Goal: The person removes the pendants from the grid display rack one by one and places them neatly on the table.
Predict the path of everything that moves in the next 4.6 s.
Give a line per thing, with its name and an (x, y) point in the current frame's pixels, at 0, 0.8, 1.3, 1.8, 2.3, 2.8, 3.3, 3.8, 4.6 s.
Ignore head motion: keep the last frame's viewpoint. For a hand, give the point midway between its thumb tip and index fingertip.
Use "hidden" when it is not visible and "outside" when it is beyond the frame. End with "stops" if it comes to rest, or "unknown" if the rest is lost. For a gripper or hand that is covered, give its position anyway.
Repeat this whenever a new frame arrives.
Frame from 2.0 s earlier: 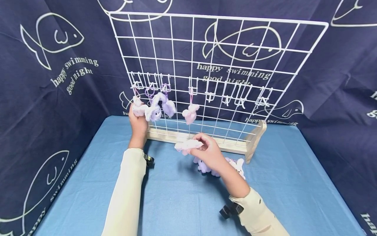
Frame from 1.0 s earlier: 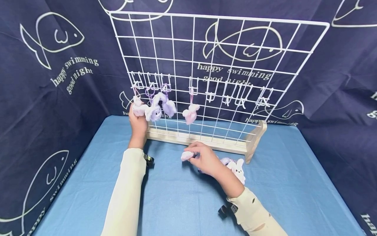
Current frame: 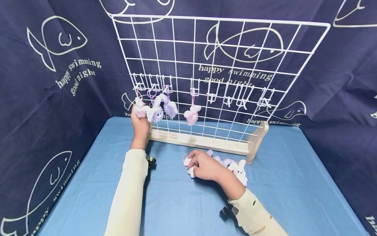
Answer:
light pink plush bunny pendant: (192, 115) (192, 115) (190, 116) (179, 122) (180, 115) (183, 120) (184, 125) (182, 130) (178, 136)
right hand: (196, 169) (191, 136) (191, 116) (181, 117) (185, 109) (187, 114) (189, 120) (189, 126) (183, 131)

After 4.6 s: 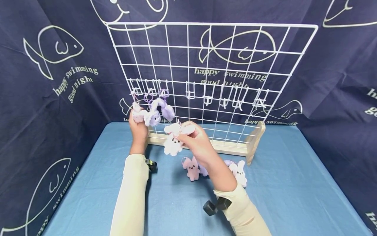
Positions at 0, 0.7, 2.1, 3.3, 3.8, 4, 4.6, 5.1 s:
light pink plush bunny pendant: (176, 139) (173, 155) (177, 165) stops
right hand: (181, 134) (174, 149) (179, 163) (181, 161) (177, 140) (177, 132) (180, 120) (177, 119)

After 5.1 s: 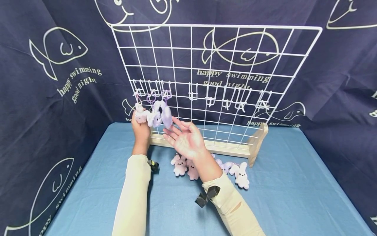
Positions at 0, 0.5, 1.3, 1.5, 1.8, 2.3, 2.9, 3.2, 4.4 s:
purple plush bunny pendant: (167, 116) (165, 122) (170, 122) (170, 122) (170, 124) (169, 128) (165, 138) (166, 139) (168, 160)
right hand: (179, 120) (176, 120) (176, 124) (175, 125) (174, 126) (173, 130) (168, 135) (169, 136) (171, 155)

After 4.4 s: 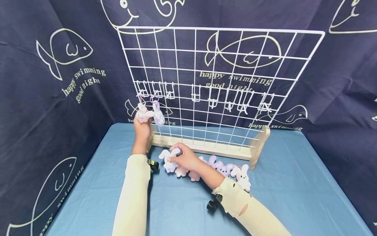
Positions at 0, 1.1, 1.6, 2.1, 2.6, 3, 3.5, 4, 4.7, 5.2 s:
purple plush bunny pendant: (158, 115) (158, 115) (158, 115) (158, 115) (158, 115) (157, 115) (155, 114) (154, 110) (152, 108) (153, 115)
right hand: (172, 155) (173, 162) (172, 157) (166, 141) (159, 129) (155, 124) (153, 123) (155, 118) stops

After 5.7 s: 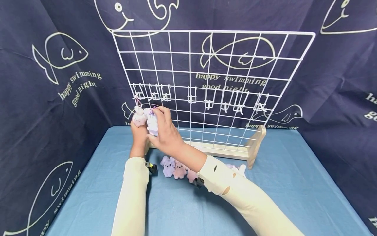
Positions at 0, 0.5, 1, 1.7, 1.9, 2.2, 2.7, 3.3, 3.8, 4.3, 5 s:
purple plush bunny pendant: (152, 123) (154, 124) (158, 130) (160, 137) (160, 138) (159, 142) (160, 145) (159, 154) (158, 158) (155, 160) (156, 163)
right hand: (153, 123) (155, 123) (161, 131) (161, 138) (159, 140) (157, 141) (159, 142) (158, 150) (161, 151) (161, 155) (164, 161)

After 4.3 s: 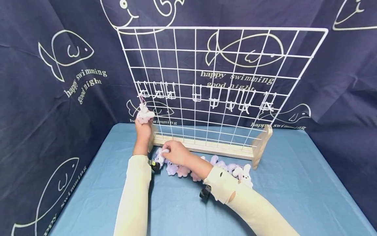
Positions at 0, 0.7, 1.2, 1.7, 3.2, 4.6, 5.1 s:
pinkish white plush bunny pendant: (144, 115) (144, 115) (144, 115) (144, 115) (142, 116) (142, 124) (149, 129)
right hand: (165, 153) (168, 159) (165, 150) (157, 134) (149, 114) (153, 121) (158, 124)

